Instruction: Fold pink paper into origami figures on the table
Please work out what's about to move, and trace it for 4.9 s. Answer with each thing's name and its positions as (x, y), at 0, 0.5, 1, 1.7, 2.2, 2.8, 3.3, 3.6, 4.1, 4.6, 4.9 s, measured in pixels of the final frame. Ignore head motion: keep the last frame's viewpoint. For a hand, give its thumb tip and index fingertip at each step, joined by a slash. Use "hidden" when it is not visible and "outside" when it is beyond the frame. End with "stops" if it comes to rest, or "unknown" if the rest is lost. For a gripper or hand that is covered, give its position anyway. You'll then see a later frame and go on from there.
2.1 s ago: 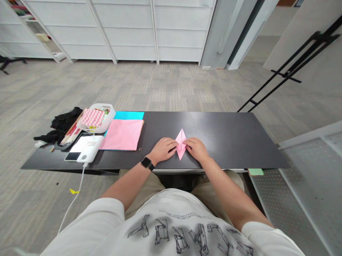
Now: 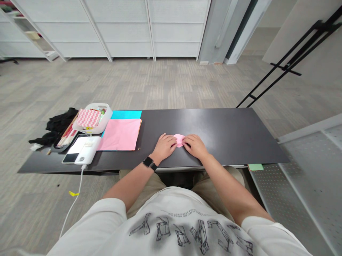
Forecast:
left hand: (176, 145)/(177, 144) (177, 145)/(176, 146) (177, 144)/(175, 145) (173, 147)/(179, 148) (171, 147)/(178, 148) (176, 149)/(179, 149) (171, 151)/(173, 150) (170, 150)/(173, 149) (179, 154)/(182, 146) (173, 143)/(176, 140) (175, 144)/(180, 143)
right hand: (183, 144)/(182, 144) (183, 144)/(183, 145) (182, 144)/(183, 145) (183, 143)/(182, 137) (184, 142)/(187, 132) (182, 142)/(183, 134) (182, 142)/(183, 134) (182, 142)/(183, 134) (183, 142)/(181, 139) (184, 146)/(176, 141) (186, 143)/(181, 138)

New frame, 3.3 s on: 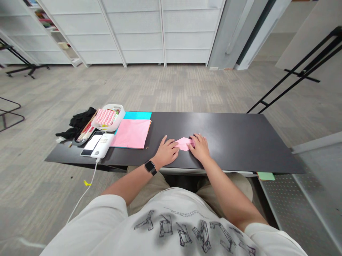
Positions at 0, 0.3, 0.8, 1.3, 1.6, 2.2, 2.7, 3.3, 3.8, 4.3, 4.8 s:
left hand: (178, 152)/(180, 151) (176, 151)/(180, 150) (185, 156)/(189, 148) (180, 144)/(183, 142) (182, 145)/(186, 145) (185, 148)/(187, 145) (184, 146)/(186, 144) (183, 145)/(187, 144) (182, 145)/(187, 144) (181, 147)/(187, 148) (180, 148)/(186, 149)
right hand: (189, 144)/(190, 137) (189, 144)/(190, 137) (190, 144)/(187, 141) (190, 149)/(183, 143) (193, 145)/(188, 141) (188, 146)/(186, 146) (188, 145)/(188, 146) (188, 145)/(189, 146) (190, 144)/(189, 143) (189, 145)/(189, 140) (196, 144)/(198, 138)

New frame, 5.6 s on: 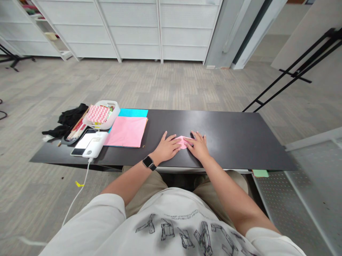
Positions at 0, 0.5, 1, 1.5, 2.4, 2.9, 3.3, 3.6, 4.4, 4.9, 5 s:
left hand: (180, 149)/(183, 147) (172, 148)/(172, 147) (185, 150)/(185, 144) (185, 148)/(184, 147) (185, 149)/(185, 147) (184, 147)/(185, 146) (185, 149)/(186, 145) (182, 142)/(183, 142) (179, 134)/(182, 131) (180, 135)/(180, 131) (178, 137)/(181, 136)

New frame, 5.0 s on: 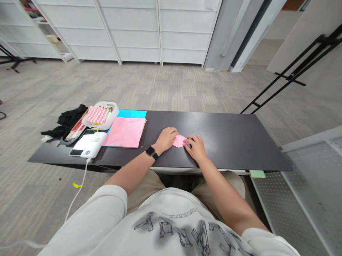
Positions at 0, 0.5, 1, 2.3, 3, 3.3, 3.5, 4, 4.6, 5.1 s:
left hand: (176, 138)/(179, 137) (178, 145)/(178, 145) (177, 146)/(178, 147) (176, 145)/(177, 146) (175, 146)/(181, 147) (178, 148)/(181, 147) (178, 148)/(180, 148) (178, 148)/(180, 148) (176, 152)/(180, 148) (170, 151)/(174, 148)
right hand: (184, 144)/(184, 143) (183, 147)/(181, 145) (182, 147)/(181, 146) (183, 145)/(183, 146) (183, 144)/(184, 138) (184, 144)/(186, 136) (186, 144)/(186, 135) (187, 143)/(186, 134) (183, 145)/(182, 138) (183, 145)/(182, 139)

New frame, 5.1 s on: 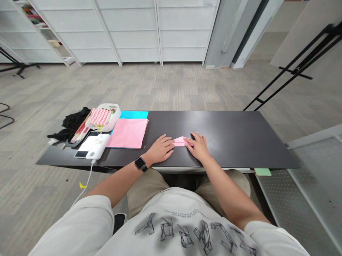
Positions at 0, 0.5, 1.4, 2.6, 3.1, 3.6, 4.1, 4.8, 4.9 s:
left hand: (173, 151)/(177, 148) (185, 157)/(187, 149) (180, 143)/(180, 144) (183, 147)/(185, 143) (183, 146)/(185, 145) (181, 144)/(184, 145) (180, 145)/(185, 144) (180, 148)/(184, 149) (181, 148)/(184, 149)
right hand: (186, 144)/(184, 138) (189, 144)/(184, 139) (186, 148)/(182, 144) (186, 146)/(185, 146) (187, 145)/(187, 145) (187, 144)/(187, 145) (188, 144)/(187, 142) (187, 144)/(188, 137) (188, 144)/(189, 136)

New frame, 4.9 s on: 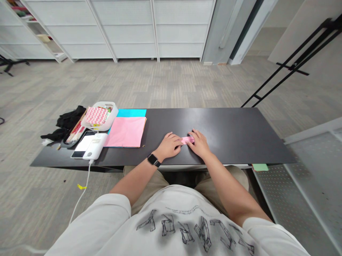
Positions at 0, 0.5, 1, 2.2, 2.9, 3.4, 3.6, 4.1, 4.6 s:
left hand: (180, 146)/(184, 147) (180, 147)/(183, 147) (180, 147)/(184, 146) (184, 147)/(184, 142) (181, 141)/(182, 143) (180, 141)/(182, 139) (180, 141)/(182, 139) (181, 142)/(180, 143) (181, 142)/(181, 143)
right hand: (187, 142)/(188, 134) (192, 138)/(189, 134) (186, 142)/(183, 137) (185, 142)/(183, 136) (187, 141)/(185, 141) (187, 141)/(186, 137) (188, 141)/(186, 139) (187, 142)/(187, 141) (187, 142)/(186, 144)

